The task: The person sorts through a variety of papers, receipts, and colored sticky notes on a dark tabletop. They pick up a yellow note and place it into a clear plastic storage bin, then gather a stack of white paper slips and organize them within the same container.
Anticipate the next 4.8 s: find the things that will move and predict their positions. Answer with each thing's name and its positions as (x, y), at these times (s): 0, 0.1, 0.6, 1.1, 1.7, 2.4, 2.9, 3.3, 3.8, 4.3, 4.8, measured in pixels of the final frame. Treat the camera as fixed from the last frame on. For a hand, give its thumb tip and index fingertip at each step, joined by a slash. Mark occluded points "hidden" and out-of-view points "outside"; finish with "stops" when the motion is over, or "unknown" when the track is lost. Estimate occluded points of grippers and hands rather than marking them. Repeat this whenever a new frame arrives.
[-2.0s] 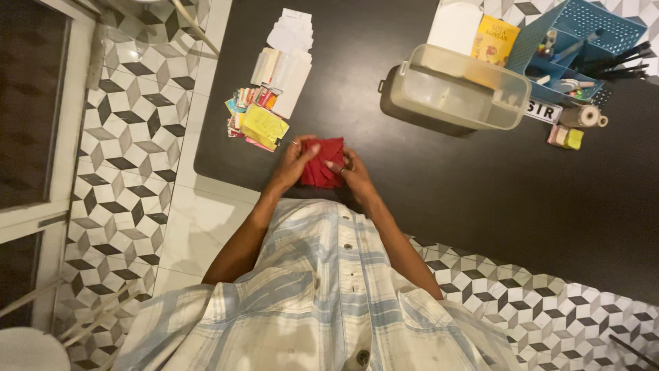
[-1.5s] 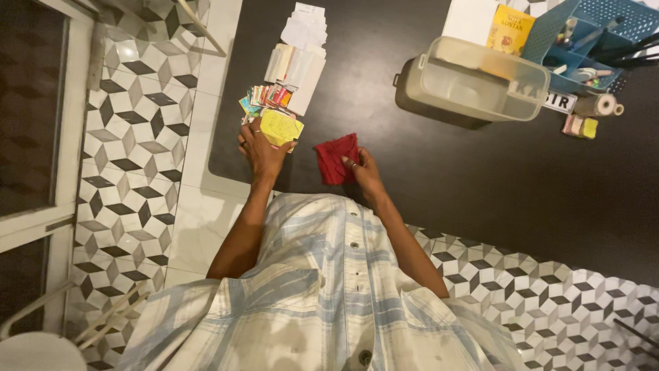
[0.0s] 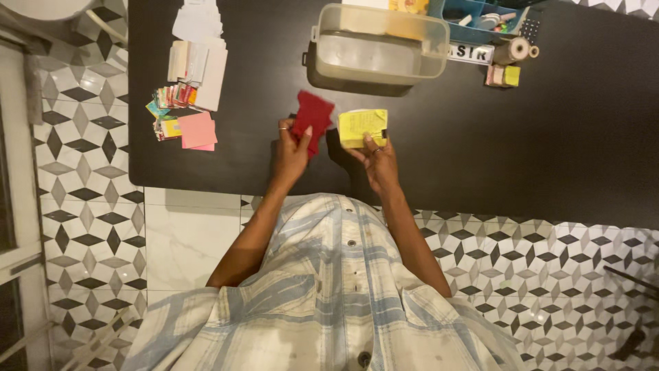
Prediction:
red folded cloth: (312, 118) (332, 109) (385, 140) (369, 122) (348, 135) (381, 163) (371, 137) (373, 139) (367, 133) (363, 129) (372, 122)
clipped bundle of yellow notes: (362, 128) (360, 133) (376, 135) (392, 138) (398, 141) (422, 137) (400, 159) (405, 155) (413, 161) stops
left hand: (309, 129)/(298, 124) (323, 130)/(320, 106) (369, 167)/(397, 141) (364, 144)/(370, 114) (331, 130)/(338, 125) (371, 148)/(378, 148) (345, 137)/(337, 117) (357, 152)/(346, 134) (345, 132)/(339, 128) (344, 131)/(340, 126) (358, 153)/(358, 136)
right hand: (368, 137)/(367, 128) (369, 139)/(363, 130) (419, 130)/(390, 115) (410, 133)/(394, 115) (401, 137)/(399, 128) (433, 131)/(434, 126) (400, 154)/(414, 141) (387, 161)/(402, 135) (354, 166)/(383, 127) (372, 159)/(379, 123) (381, 152)/(395, 128)

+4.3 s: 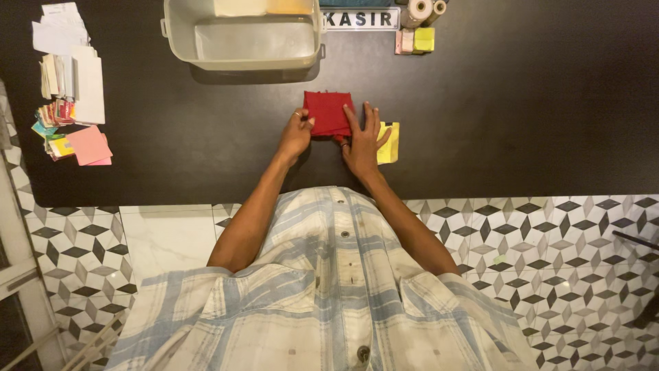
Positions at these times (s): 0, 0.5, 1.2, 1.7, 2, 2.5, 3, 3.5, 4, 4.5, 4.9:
red folded cloth: (328, 114) (333, 106) (341, 60) (377, 51) stops
clipped bundle of yellow notes: (386, 142) (386, 142) (381, 135) (356, 141) (344, 137) (302, 118) (280, 81) (260, 16) (255, 27) (254, 33) (242, 21)
left hand: (314, 119)/(310, 114) (328, 141)/(326, 122) (337, 107)/(328, 72) (339, 132)/(327, 109) (336, 144)/(333, 134) (294, 122)/(284, 110) (249, 95)/(246, 86) (242, 102)/(227, 86) stops
right hand: (345, 145)/(346, 107) (353, 136)/(363, 110) (361, 136)/(365, 112) (355, 130)/(367, 110) (349, 126)/(351, 110) (309, 133)/(308, 118) (290, 99)/(300, 80) (279, 43)/(288, 25) (273, 49)/(280, 45) (280, 56)/(293, 41) (285, 43)/(285, 25)

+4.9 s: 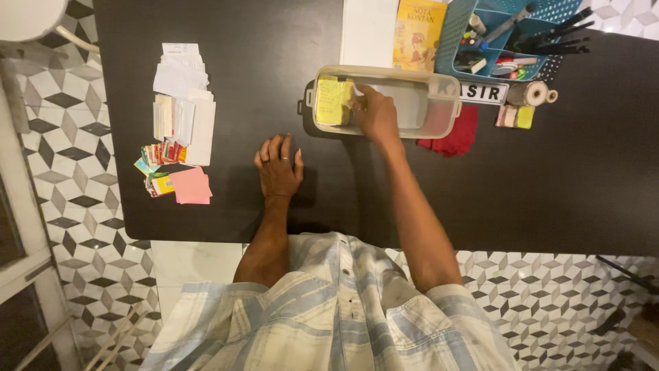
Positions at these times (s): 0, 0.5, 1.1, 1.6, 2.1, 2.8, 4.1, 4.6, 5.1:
pink sticky note pad: (192, 185) (192, 185) (192, 185) (202, 185) (233, 183) (228, 198) (260, 186) (312, 204) (356, 181)
yellow sticky note pad with handwriting: hidden hidden hidden hidden hidden hidden (286, 185) (326, 194) (348, 179)
left hand: (299, 151)/(287, 135) (305, 156)/(292, 136) (289, 196)/(292, 172) (225, 180)/(188, 181) (240, 177)/(227, 174) (223, 189)/(224, 187) (257, 176)/(260, 165) (310, 188)/(316, 184) (343, 180)/(338, 162)
right hand: (356, 104)/(358, 85) (331, 182)/(322, 157) (326, 179)/(331, 159) (327, 176)/(335, 159) (277, 186)/(281, 162) (281, 174)/(268, 163) (301, 199)/(290, 194) (351, 202)/(336, 201) (369, 188)/(360, 180)

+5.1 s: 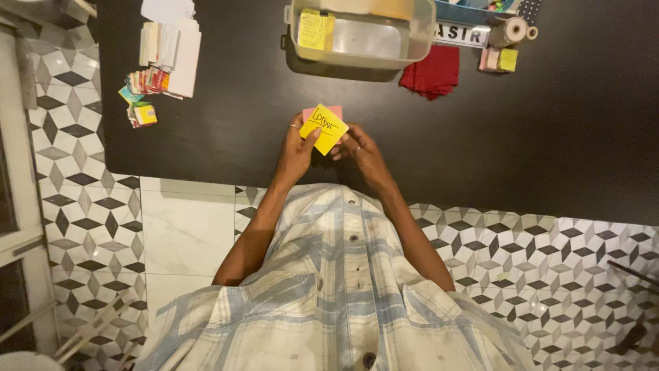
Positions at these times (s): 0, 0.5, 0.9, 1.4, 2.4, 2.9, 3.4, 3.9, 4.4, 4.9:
pink sticky note pad: (324, 116) (345, 114) (351, 125) hidden hidden hidden hidden hidden (309, 66) (309, 67)
yellow sticky note pad with handwriting: (323, 129) (337, 127) (338, 126) (349, 127) (346, 105) (336, 8) (311, 24) (308, 21) stops
left hand: (318, 129)/(315, 113) (320, 120)/(320, 107) (323, 123)/(322, 118) (328, 127)/(328, 121) (323, 111)/(326, 108) (297, 108)/(288, 95) (300, 108)/(293, 96) stops
right hand: (344, 136)/(336, 130) (354, 132)/(351, 135) (356, 131)/(344, 123) (351, 135)/(348, 124) (349, 117)/(347, 111) (341, 40)/(345, 31) (320, 56)/(328, 49) (320, 57)/(331, 43) (334, 51)/(334, 43) (330, 55)/(335, 42)

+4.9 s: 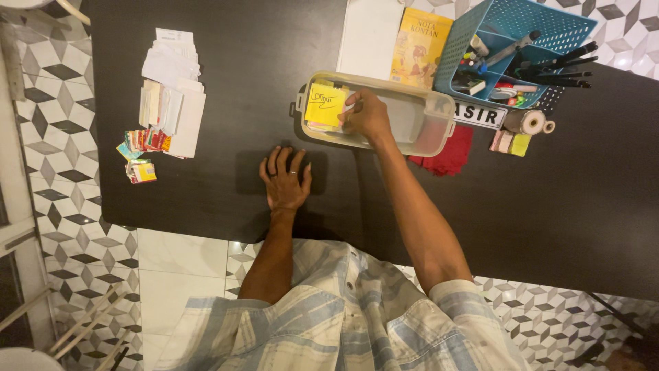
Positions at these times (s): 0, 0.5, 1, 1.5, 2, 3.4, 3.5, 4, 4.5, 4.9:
yellow sticky note pad with handwriting: (325, 105) (325, 106) (326, 105) (334, 152) stops
stack of long cardboard strips: (188, 125) (188, 125) (188, 125) (188, 125) (188, 125) (188, 125) (188, 125) (188, 125) (227, 138) (266, 169)
left hand: (308, 167)/(302, 152) (308, 167)/(301, 153) (308, 168)/(302, 153) (307, 165)/(299, 152) (310, 168)/(302, 152) (247, 204)/(256, 191) (247, 200)/(253, 189) (231, 150)/(201, 137) (227, 143)/(225, 138) (256, 170)/(259, 165)
right hand: (342, 116)/(348, 103) (340, 116)/(349, 103) (351, 109)/(351, 99) (351, 134)/(349, 122) (321, 186)/(322, 164) (311, 198)/(300, 168) (311, 199)/(300, 168) (310, 200)/(300, 170) (305, 196)/(296, 168) (277, 169)/(275, 161)

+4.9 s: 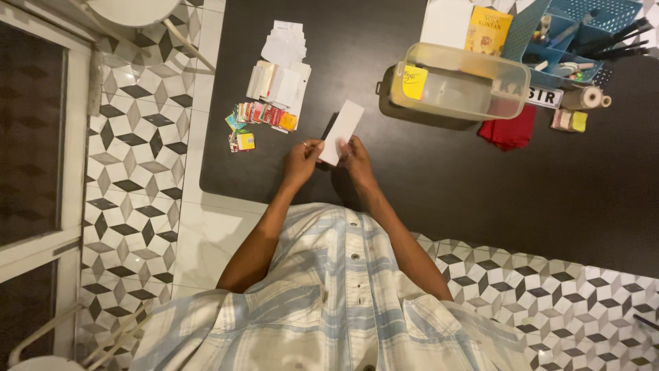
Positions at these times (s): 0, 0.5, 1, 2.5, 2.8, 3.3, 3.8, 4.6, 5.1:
stack of long cardboard strips: (341, 132) (342, 149) (346, 153) (412, 170) (429, 174) (429, 174) (425, 175) (432, 170) (446, 163)
white paper slips: (298, 91) (298, 91) (299, 97) (363, 122) (385, 135) (398, 149) (377, 143) (364, 135) (364, 135)
single cardboard strip: hidden hidden hidden hidden hidden hidden hidden (380, 155) (393, 164)
left hand: (322, 145)/(322, 144) (293, 128)/(282, 116) (305, 120)/(283, 104) (356, 145)/(342, 127) (376, 158)/(364, 138) (390, 168)/(378, 153) (399, 170)/(388, 155) (383, 164)/(375, 156) (393, 172)/(388, 169)
right hand: (342, 143)/(339, 138) (340, 160)/(342, 155) (342, 164)/(343, 157) (403, 175)/(402, 160) (407, 173)/(410, 162) (414, 174)/(418, 165) (411, 176)/(409, 166) (411, 172)/(413, 164) (408, 168)/(415, 157)

